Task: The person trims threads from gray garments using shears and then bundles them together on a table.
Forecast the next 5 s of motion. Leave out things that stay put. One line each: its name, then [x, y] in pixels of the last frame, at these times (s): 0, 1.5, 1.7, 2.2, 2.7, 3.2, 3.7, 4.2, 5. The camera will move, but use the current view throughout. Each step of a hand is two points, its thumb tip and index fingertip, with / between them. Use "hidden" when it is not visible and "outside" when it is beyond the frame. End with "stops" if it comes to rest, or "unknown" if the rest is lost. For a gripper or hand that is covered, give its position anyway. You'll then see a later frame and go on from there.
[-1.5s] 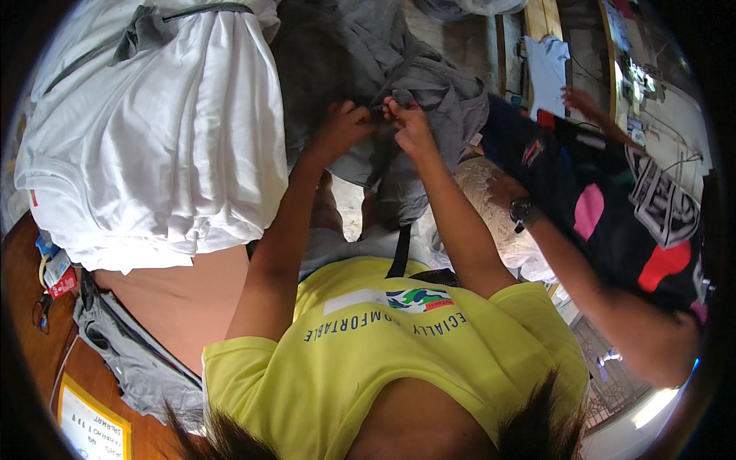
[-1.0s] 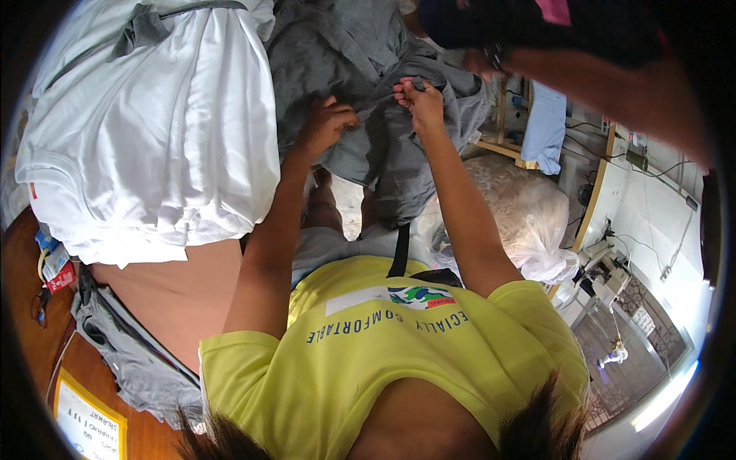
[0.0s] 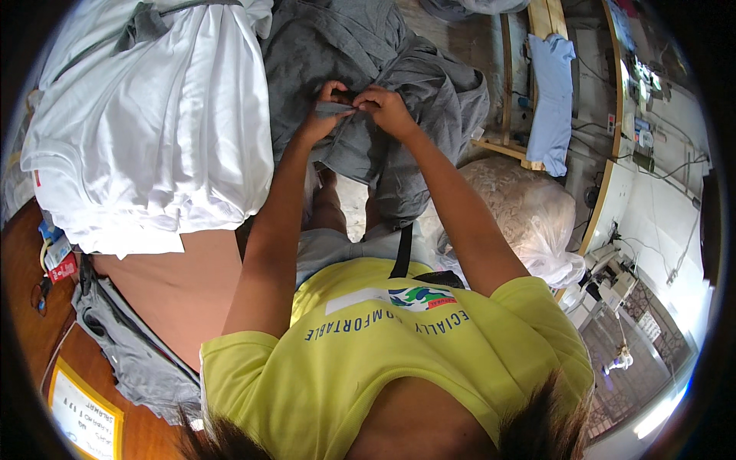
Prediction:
gray fabric tie strip: [339, 106] [349, 100] [355, 94] [362, 98] [355, 131] [355, 131] hidden hidden hidden
stack of white shirts: [149, 121] [149, 121] [149, 121] [149, 121] [149, 121] [149, 121] [149, 121] [156, 70] [158, 55]
gray fabric tie strip: [143, 25] [143, 25] [143, 25] [143, 25] [143, 25] [143, 25] [143, 25] [179, 21] [187, 11]
left hand: [351, 111]/[345, 90] [335, 113]/[354, 102] [345, 103]/[354, 98] [342, 99]/[342, 89] [327, 219]/[314, 211] [268, 323]/[262, 314] [167, 332]/[154, 318] [40, 106]/[37, 114] unknown
right hand: [361, 106]/[356, 101] [357, 108]/[356, 99] [366, 104]/[365, 97] [377, 111]/[375, 107] [396, 143]/[389, 131] [339, 176]/[335, 173] [302, 71]/[297, 72] [268, 24]/[254, 35] outside

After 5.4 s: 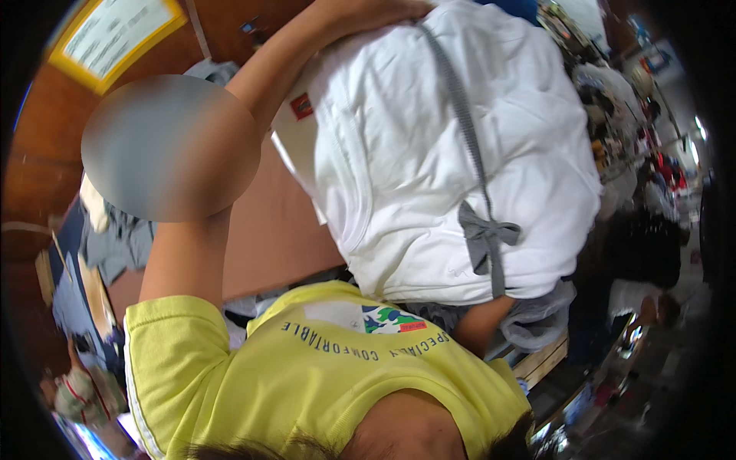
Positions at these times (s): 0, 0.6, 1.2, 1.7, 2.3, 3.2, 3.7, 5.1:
stack of white shirts: [443, 155] [283, 240] [244, 212] [234, 217] stops
gray fabric tie strip: [485, 232] [316, 319] [237, 229] [226, 242] [228, 244] [225, 207] stops
stack of gray shirts: [167, 138] [167, 138] [167, 138] [167, 138] [167, 138] [155, 129] [167, 121] [77, 196]
left hand: [415, 13]/[385, 12] [56, 164]/[65, 171] [197, 199]/[183, 174] [208, 255]/[202, 250] [132, 261]/[124, 258] [122, 192]/[107, 203] [148, 173]/[132, 168] unknown
right hand: [529, 241]/[523, 231] [345, 313]/[345, 301] [354, 283]/[355, 278] [213, 254]/[208, 238] [225, 267]/[212, 241] [253, 198]/[247, 175] [235, 215]/[226, 190] [111, 28]/[107, 20]

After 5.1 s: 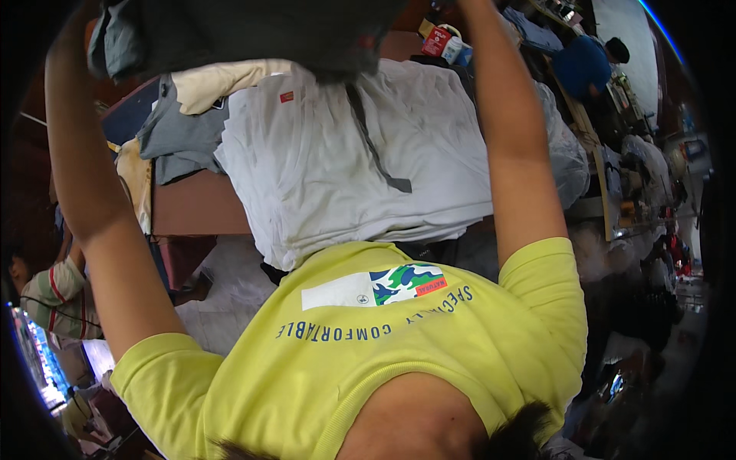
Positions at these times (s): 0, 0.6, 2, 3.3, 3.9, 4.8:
gray fabric tie strip: [370, 144] hidden hidden hidden [337, 73] [309, 2]
stack of gray shirts: [247, 32] [358, 166] [367, 169] [383, 150] [376, 140] [376, 140]
right hand: outside [477, 191]/[483, 166] [393, 271]/[396, 273] [375, 204]/[383, 198] [377, 202]/[384, 195] [377, 198]/[386, 192]

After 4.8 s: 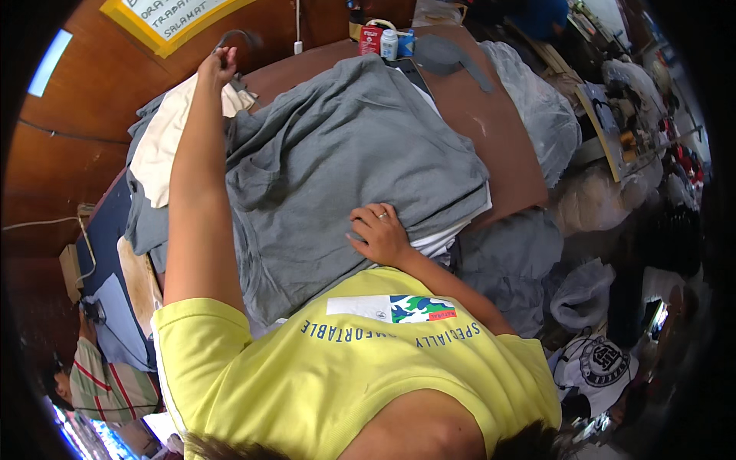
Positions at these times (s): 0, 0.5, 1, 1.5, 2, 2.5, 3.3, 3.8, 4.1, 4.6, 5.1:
gray fabric tie strip: [228, 52] [353, 222] [351, 201] [344, 205] [346, 206] [337, 216] [359, 215] [350, 200] [346, 209] [352, 228] [354, 224]
left hand: [231, 44]/[240, 43] [325, 207]/[336, 202] [326, 216]/[340, 209] [345, 196]/[343, 199] [346, 200]/[328, 200] [344, 192]/[326, 200] [339, 188]/[346, 180] [349, 215]/[354, 202] [347, 218]/[348, 201] [343, 217]/[353, 188] [341, 215]/[357, 183]
right hand: [352, 239]/[358, 231] [359, 225]/[366, 216] [340, 179]/[350, 172] [331, 191]/[348, 159] [359, 199]/[360, 193] [350, 231]/[335, 221] [398, 228]/[396, 218] [351, 183]/[349, 162] [343, 229]/[351, 196] [359, 221]/[351, 216] [364, 223]/[353, 214]

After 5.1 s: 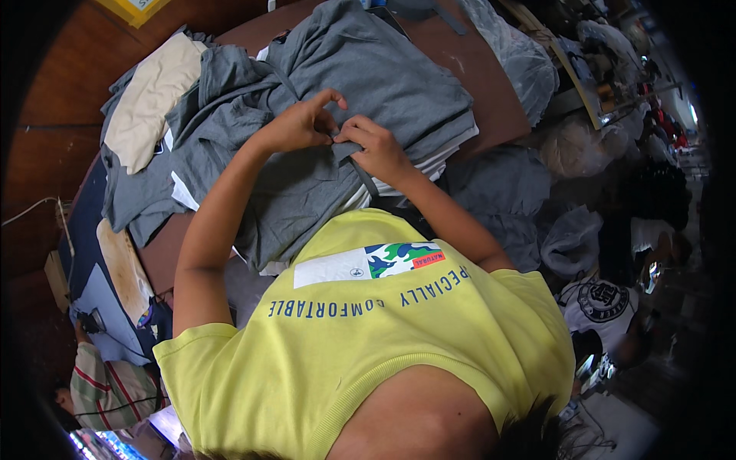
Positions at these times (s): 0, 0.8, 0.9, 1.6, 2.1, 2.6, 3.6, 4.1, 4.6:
gray fabric tie strip: [343, 147] [341, 136] [332, 135] stops
smartphone: hidden [398, 13] [398, 13] [376, 18] [358, 20] [307, 0] [295, 15] [289, 11] [297, 14]
left hand: [328, 143]/[342, 108] [320, 119]/[331, 112] [307, 118]/[318, 110] [309, 121]/[312, 108] [313, 117]/[317, 105] [318, 115]/[320, 107] stops
right hand: [352, 150]/[341, 139] [362, 147]/[353, 138] [362, 129]/[359, 122] [362, 28]/[387, 16] [362, 22]/[369, 21] outside [323, 30]/[311, 10] [306, 12]/[300, 10] [335, 18]/[322, 15]

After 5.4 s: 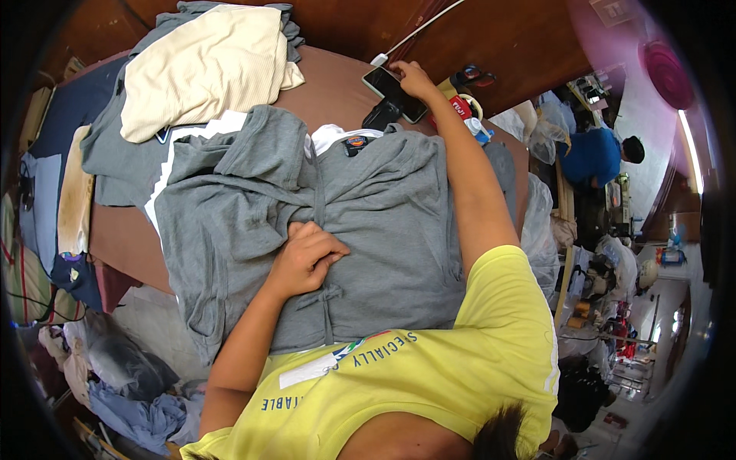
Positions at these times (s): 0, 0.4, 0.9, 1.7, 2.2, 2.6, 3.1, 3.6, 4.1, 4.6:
smartphone: [394, 94] [380, 84] [392, 93] [389, 89] [386, 91] [392, 76] [400, 66] [405, 66] stops
right hand: [401, 79]/[389, 63] [389, 86]/[370, 75] [403, 84]/[390, 75] [398, 111]/[393, 104] [397, 121]/[411, 83] [398, 107]/[420, 73] [402, 99]/[429, 70] [402, 97]/[433, 71] stops

